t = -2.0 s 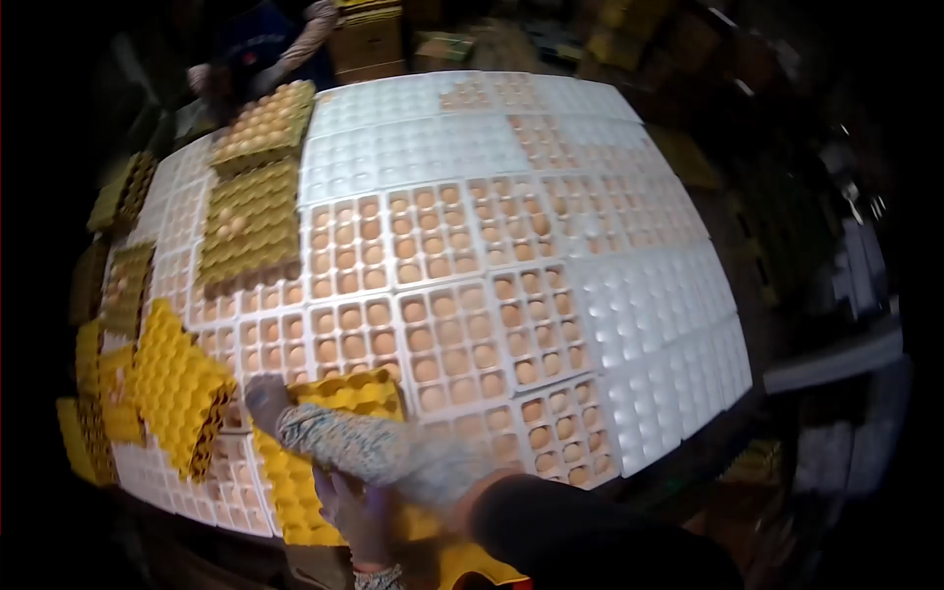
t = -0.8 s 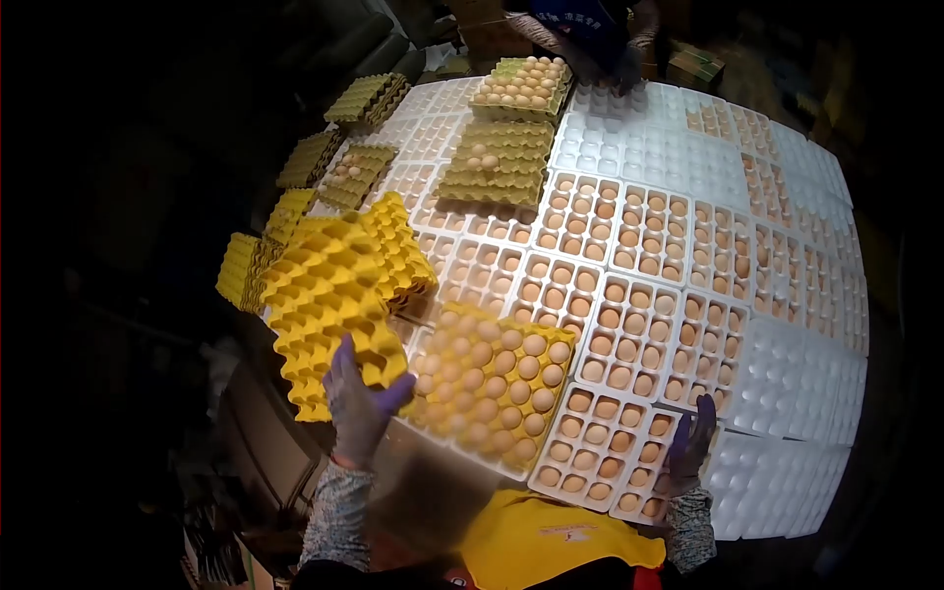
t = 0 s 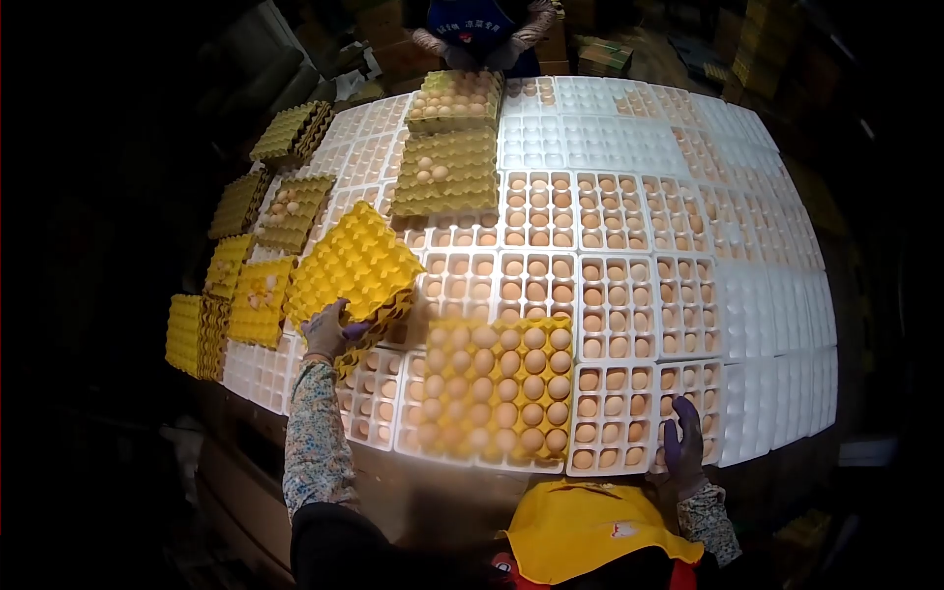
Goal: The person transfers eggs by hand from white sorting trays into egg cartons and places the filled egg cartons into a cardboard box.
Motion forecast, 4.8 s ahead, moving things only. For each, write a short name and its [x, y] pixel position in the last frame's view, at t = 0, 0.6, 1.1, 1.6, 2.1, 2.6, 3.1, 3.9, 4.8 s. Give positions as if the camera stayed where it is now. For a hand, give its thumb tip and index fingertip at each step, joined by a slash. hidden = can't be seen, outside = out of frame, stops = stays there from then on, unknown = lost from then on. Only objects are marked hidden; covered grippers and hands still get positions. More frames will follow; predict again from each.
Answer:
empty yellow egg tray: [354, 270] [349, 276] [350, 282] [327, 276] [341, 304] stops
yellow egg tray: [494, 389] [494, 389] [494, 389] [494, 389] [496, 383] [523, 383] [659, 382] stops
handful of brown eggs: hidden hidden hidden hidden hidden hidden hidden [687, 415] [705, 347]
handful of brown eggs: hidden hidden hidden hidden hidden hidden hidden [672, 402] [680, 372]
left hand: [365, 326]/[342, 300] [363, 348]/[340, 306] [364, 348]/[353, 312] [333, 351]/[331, 317] [418, 370]/[397, 352] [455, 357]/[468, 347] [604, 367]/[609, 362] [691, 412]/[691, 404] [706, 385]/[694, 369]
right hand: [671, 426]/[676, 403] [652, 425]/[657, 402] [638, 420]/[643, 399] [629, 417]/[632, 397] [566, 394]/[584, 381] [580, 391]/[592, 373] [702, 384]/[706, 361] [697, 412]/[695, 409] [712, 371]/[712, 354]

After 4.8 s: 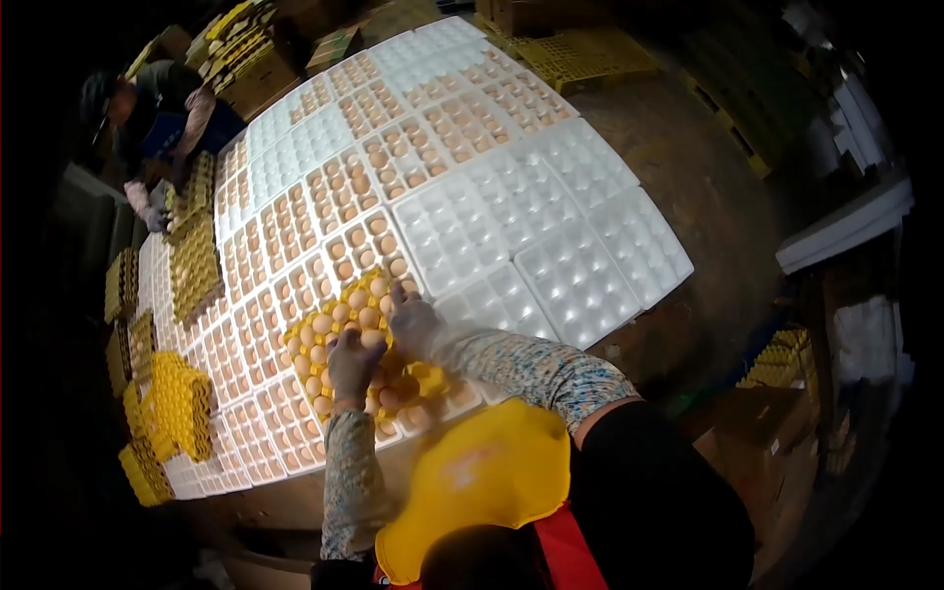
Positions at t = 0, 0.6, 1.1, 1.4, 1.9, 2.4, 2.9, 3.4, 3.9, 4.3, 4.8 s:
handful of brown eggs: [401, 298] [509, 276] [501, 294] stops
handful of brown eggs: [358, 342] [461, 301] [466, 318] stops
left hand: [380, 345]/[361, 336] [490, 305]/[459, 292] [470, 339]/[452, 319] [367, 321]/[359, 304] [353, 301]/[342, 293] [371, 414]/[359, 400] [491, 390]/[494, 366] [549, 362]/[546, 343] [344, 391]/[337, 376] [341, 369]/[336, 355] [340, 348]/[328, 334]
right hand: [396, 324]/[392, 306] [507, 287]/[506, 271] [481, 325]/[468, 311] [389, 314]/[374, 298] [379, 297]/[367, 287] [391, 408]/[381, 390] [520, 363]/[505, 354] [550, 266]/[538, 257] [369, 382]/[360, 370] [352, 364]/[348, 356] [348, 331]/[346, 318]

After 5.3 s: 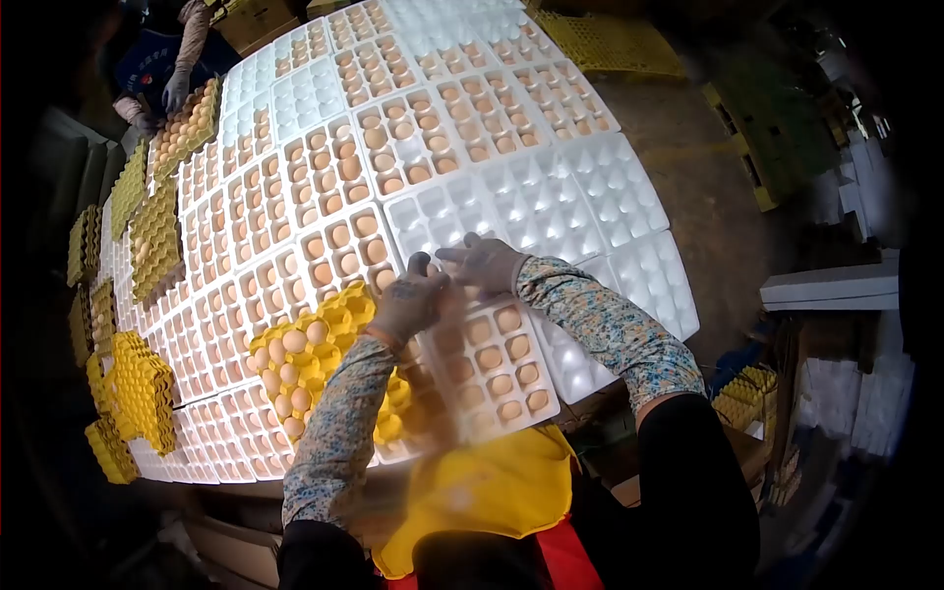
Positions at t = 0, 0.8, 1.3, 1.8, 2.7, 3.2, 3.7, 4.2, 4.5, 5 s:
handful of brown eggs: hidden hidden hidden hidden hidden hidden [289, 392] [262, 359] [275, 333] [528, 195]
handful of brown eggs: hidden hidden hidden hidden hidden hidden [241, 408] [225, 378] [244, 351] [362, 300]
left hand: [435, 322]/[438, 284] [295, 354]/[285, 325] [303, 461]/[286, 445] [296, 442]/[281, 423] [442, 157]/[427, 142] [256, 397]/[243, 386] [249, 399]/[242, 384] [227, 369]/[226, 353] [271, 362]/[260, 344] [359, 315]/[347, 288]
right hand: [467, 288]/[461, 271] [314, 348]/[301, 323] [330, 450]/[322, 442] [316, 435]/[305, 413] [462, 203]/[462, 178] [321, 364]/[310, 346] [285, 379]/[284, 382] [261, 372]/[254, 363] [270, 350]/[270, 332] [532, 196]/[535, 185]

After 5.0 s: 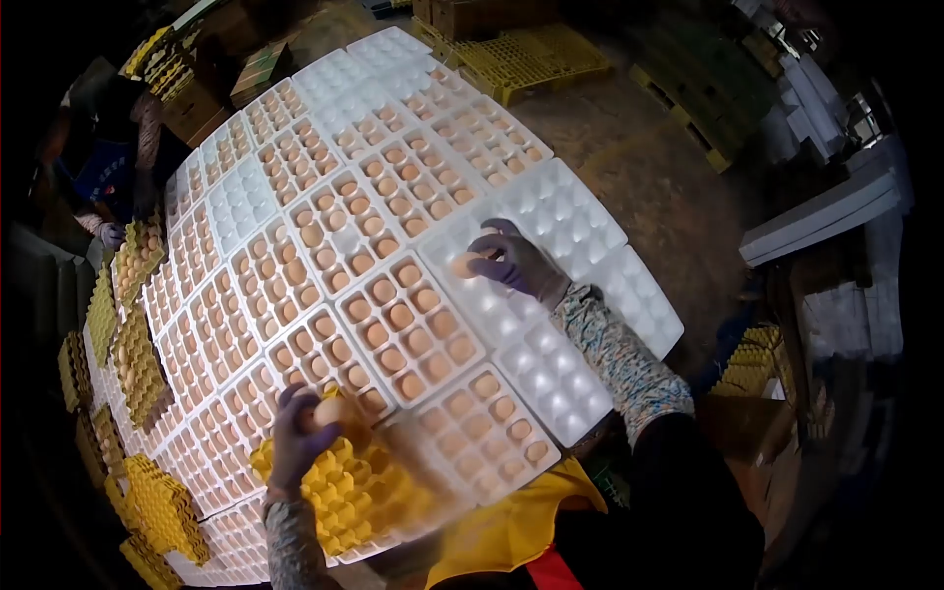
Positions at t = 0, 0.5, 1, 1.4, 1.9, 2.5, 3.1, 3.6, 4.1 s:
yellow egg tray: [339, 475] [339, 475] [340, 477] [249, 480] [154, 492] [162, 516] hidden hidden hidden
handful of brown eggs: [469, 264] [470, 237] [444, 258] hidden hidden hidden hidden hidden hidden
handful of brown eggs: [333, 413] [454, 280] [472, 294] hidden hidden hidden hidden hidden hidden
left hand: [336, 425]/[318, 402] [483, 278]/[476, 259] [396, 537]/[358, 509] [266, 561]/[240, 544] [179, 547]/[159, 527] [195, 517]/[176, 503] outside outside outside
right hand: [471, 266]/[474, 251] [479, 264]/[469, 248] [379, 449]/[374, 420] [307, 532]/[308, 510] [217, 580]/[203, 557] outside outside outside outside

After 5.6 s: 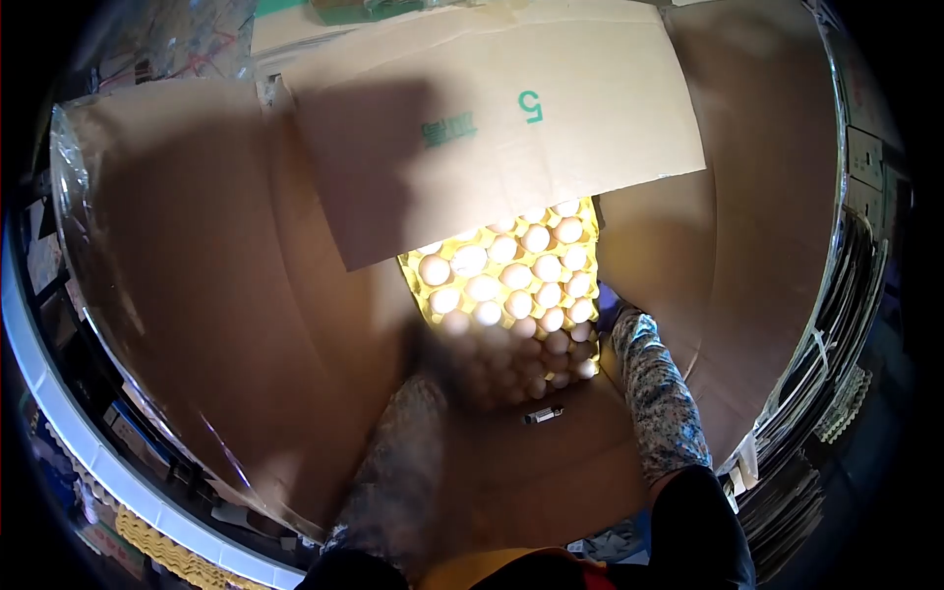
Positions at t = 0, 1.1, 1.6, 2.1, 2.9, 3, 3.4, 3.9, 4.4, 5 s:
stack of filled yellow egg trays: [509, 302] [549, 431] outside hidden hidden hidden hidden hidden hidden hidden
left hand: [438, 299]/[459, 292] [457, 417]/[488, 402] outside unknown
right hand: [581, 266]/[561, 275] [659, 359]/[622, 353] unknown

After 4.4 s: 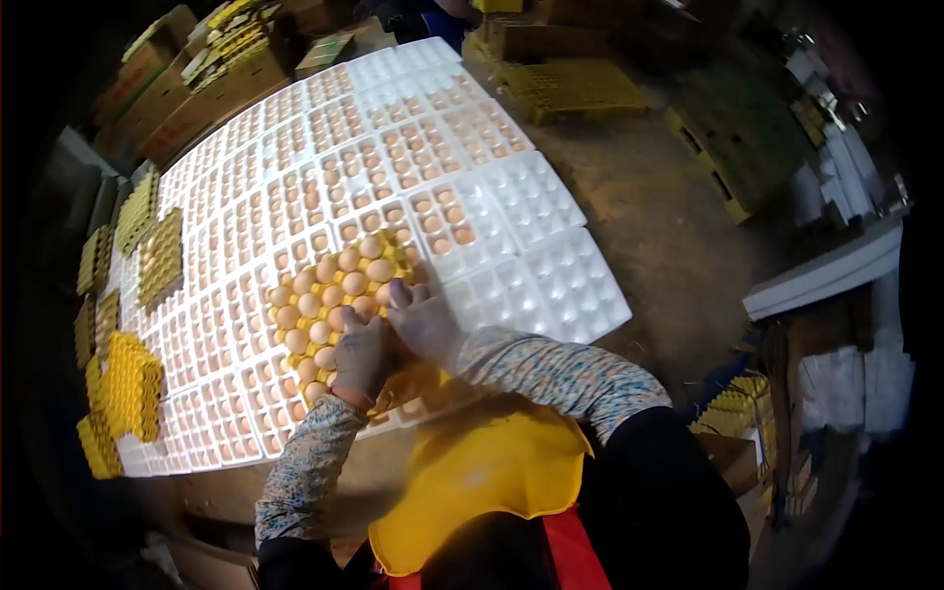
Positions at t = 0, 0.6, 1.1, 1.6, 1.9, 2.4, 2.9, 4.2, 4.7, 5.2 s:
handful of brown eggs: [401, 296] [513, 265] [503, 285] stops
handful of brown eggs: [354, 324] [470, 286] [468, 309] [468, 309] [468, 309] [468, 309] [468, 309] [468, 309] [468, 309] hidden
left hand: [396, 346]/[375, 322] [502, 291]/[473, 275] [480, 323]/[462, 302] [323, 279]/[322, 274] [349, 277]/[331, 264] [362, 270]/[343, 258] [491, 365]/[499, 350] [303, 392]/[292, 374] [311, 369]/[302, 345] [303, 364]/[291, 346]
right hand: [400, 318]/[400, 307] [515, 279]/[513, 263] [484, 319]/[471, 307] [396, 244]/[392, 236] [381, 276]/[365, 255] [373, 241]/[377, 221] [519, 350]/[511, 343] [361, 383]/[362, 375] [358, 366]/[347, 353] [337, 341]/[329, 318]

